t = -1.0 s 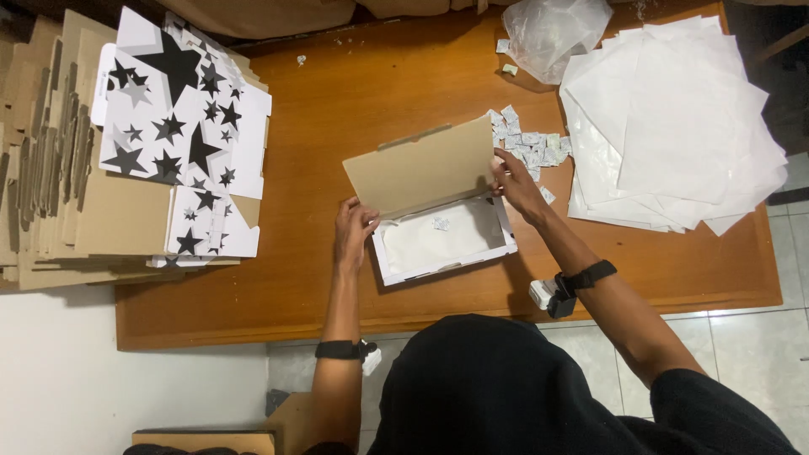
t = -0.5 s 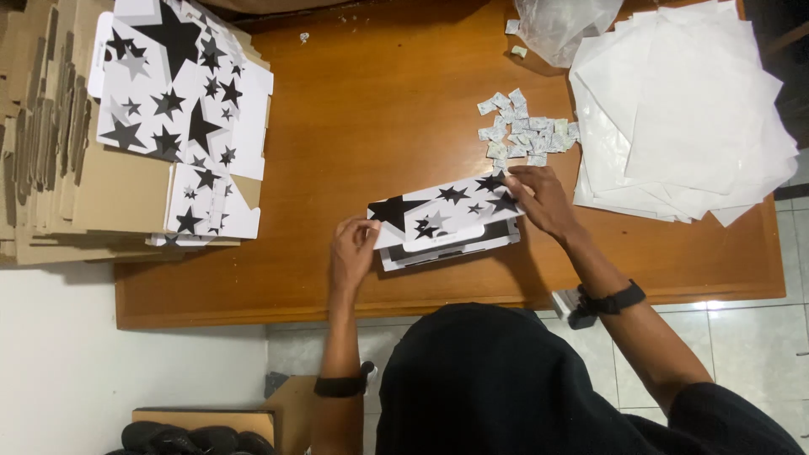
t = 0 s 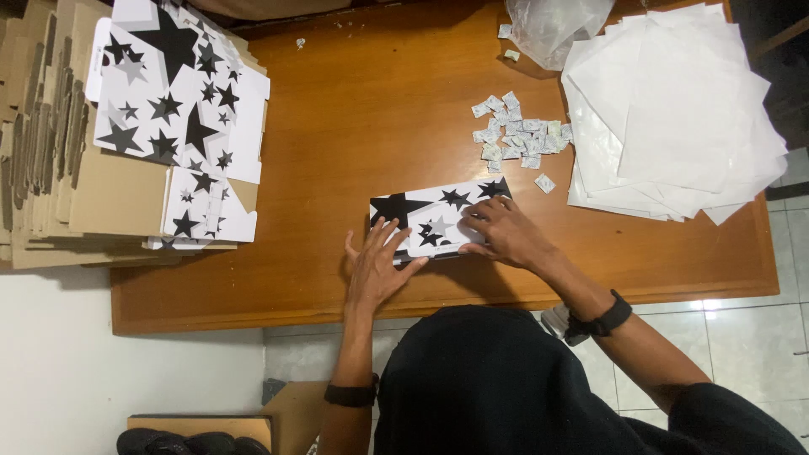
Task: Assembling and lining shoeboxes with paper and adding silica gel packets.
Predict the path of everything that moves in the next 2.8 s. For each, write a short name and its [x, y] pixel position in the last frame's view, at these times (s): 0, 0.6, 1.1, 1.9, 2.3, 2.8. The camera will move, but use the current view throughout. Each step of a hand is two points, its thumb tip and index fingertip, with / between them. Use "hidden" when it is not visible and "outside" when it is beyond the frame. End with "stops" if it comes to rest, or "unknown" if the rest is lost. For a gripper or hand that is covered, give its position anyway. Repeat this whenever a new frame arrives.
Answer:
left hand: [428, 263]/[410, 234] [423, 254]/[425, 240] [425, 260]/[429, 249] [437, 264]/[444, 253] [439, 262]/[443, 253] [467, 272]/[464, 263]
right hand: [461, 252]/[464, 224] [474, 244]/[450, 229] [469, 260]/[451, 250] [468, 265]/[447, 254] [472, 263]/[453, 246] [502, 221]/[501, 204]

